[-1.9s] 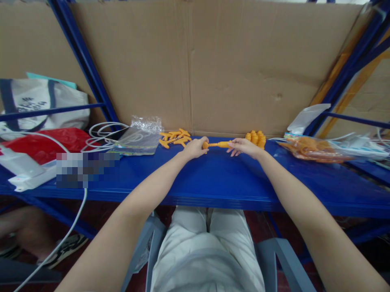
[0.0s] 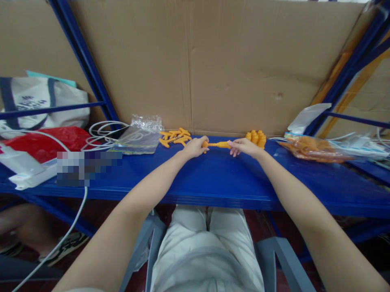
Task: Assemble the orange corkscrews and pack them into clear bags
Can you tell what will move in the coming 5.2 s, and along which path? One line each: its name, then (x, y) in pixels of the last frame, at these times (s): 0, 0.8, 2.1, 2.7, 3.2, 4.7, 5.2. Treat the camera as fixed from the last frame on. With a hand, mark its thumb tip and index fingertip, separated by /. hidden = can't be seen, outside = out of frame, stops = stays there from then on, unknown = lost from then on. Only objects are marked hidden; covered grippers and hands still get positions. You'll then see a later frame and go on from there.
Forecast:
orange corkscrew with sleeve: (218, 144) (217, 145) (217, 145) (218, 146) (225, 140) (231, 140) (235, 140)
left hand: (206, 149)/(207, 143) (206, 150)/(207, 143) (207, 150)/(207, 143) (207, 149)/(207, 143) (205, 147)/(205, 132) (197, 149)/(205, 144) (199, 149)/(206, 145)
right hand: (223, 141)/(228, 150) (225, 146)/(226, 146) (221, 143)/(225, 148) (222, 139)/(226, 152) (229, 137)/(231, 139) (234, 144)/(234, 139) unknown

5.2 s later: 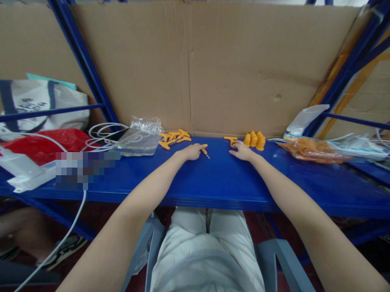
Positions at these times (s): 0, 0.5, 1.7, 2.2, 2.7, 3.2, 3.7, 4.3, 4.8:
orange corkscrew sleeve: hidden hidden (247, 142) (247, 141) (247, 145) (231, 148) (225, 150) (222, 146) (222, 147)

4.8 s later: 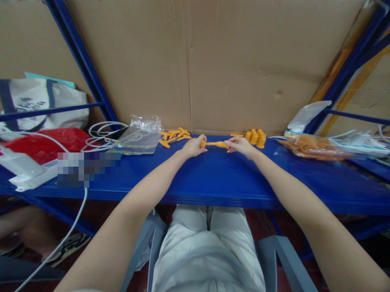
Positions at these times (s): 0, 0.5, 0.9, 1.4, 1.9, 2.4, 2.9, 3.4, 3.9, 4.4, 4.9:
right hand: (222, 141)/(225, 144) (223, 145)/(225, 145) (225, 137)/(228, 145) (225, 138)/(229, 146) (224, 140)/(228, 145) (222, 142)/(226, 143) (222, 140)/(227, 143) (224, 135)/(226, 147) (226, 143)/(228, 143) (227, 132)/(229, 149) (225, 138)/(228, 150)

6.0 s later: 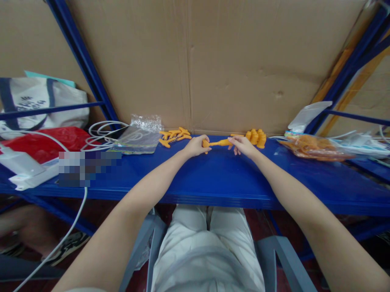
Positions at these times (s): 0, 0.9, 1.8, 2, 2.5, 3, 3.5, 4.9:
right hand: (224, 137)/(228, 144) (228, 137)/(231, 146) (227, 139)/(229, 148) (225, 134)/(230, 144) (229, 137)/(231, 146) (226, 136)/(230, 148) (229, 136)/(229, 147) (226, 149)/(228, 149)

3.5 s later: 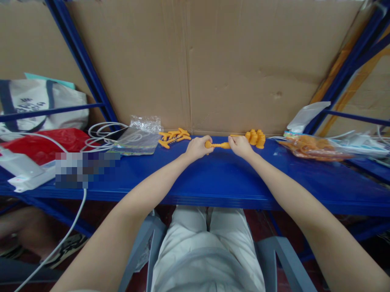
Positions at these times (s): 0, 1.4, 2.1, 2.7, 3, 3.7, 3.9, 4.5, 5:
orange corkscrew T-handle with metal spiral: (211, 145) (212, 147) (212, 147) (212, 148) (212, 147) (201, 144) (201, 144) (213, 135) (227, 138)
orange corkscrew sleeve: (226, 145) (225, 150) (226, 149) (225, 151) (225, 150) (212, 150) (212, 150) (221, 142) (230, 142)
left hand: (211, 148)/(210, 144) (212, 150)/(211, 147) (211, 150)/(211, 146) (213, 151)/(212, 148) (212, 150)/(212, 146) (200, 146)/(203, 138) (200, 146)/(203, 138) (203, 147)/(205, 137) (205, 150)/(208, 140)
right hand: (228, 137)/(229, 148) (225, 150)/(227, 149) (224, 149)/(226, 147) (225, 152)/(226, 151) (224, 152)/(225, 151) (219, 151)/(210, 150) (218, 151)/(210, 150) (225, 141)/(223, 142) (233, 139)/(230, 140)

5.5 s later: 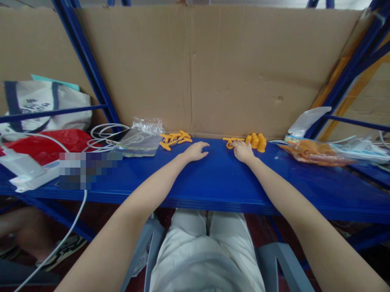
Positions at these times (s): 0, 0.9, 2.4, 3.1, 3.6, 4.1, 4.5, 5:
orange corkscrew T-handle with metal spiral: hidden hidden (165, 145) (164, 146) (198, 145) (204, 149) (209, 150) (211, 150)
orange corkscrew sleeve: (249, 140) (249, 140) (246, 145) (246, 146) (241, 150) (232, 148) (231, 149) (229, 150)
left hand: (206, 153)/(209, 145) (206, 154)/(209, 153) (181, 145)/(177, 138) (178, 143)/(175, 141) (195, 147)/(197, 145) (201, 150)/(204, 149) (207, 152)/(210, 150) (208, 152)/(212, 151)
right hand: (235, 147)/(228, 146) (251, 142)/(252, 135) (240, 150)/(246, 139) (239, 153)/(242, 154) (234, 156)/(239, 156) (230, 153)/(230, 149) stops

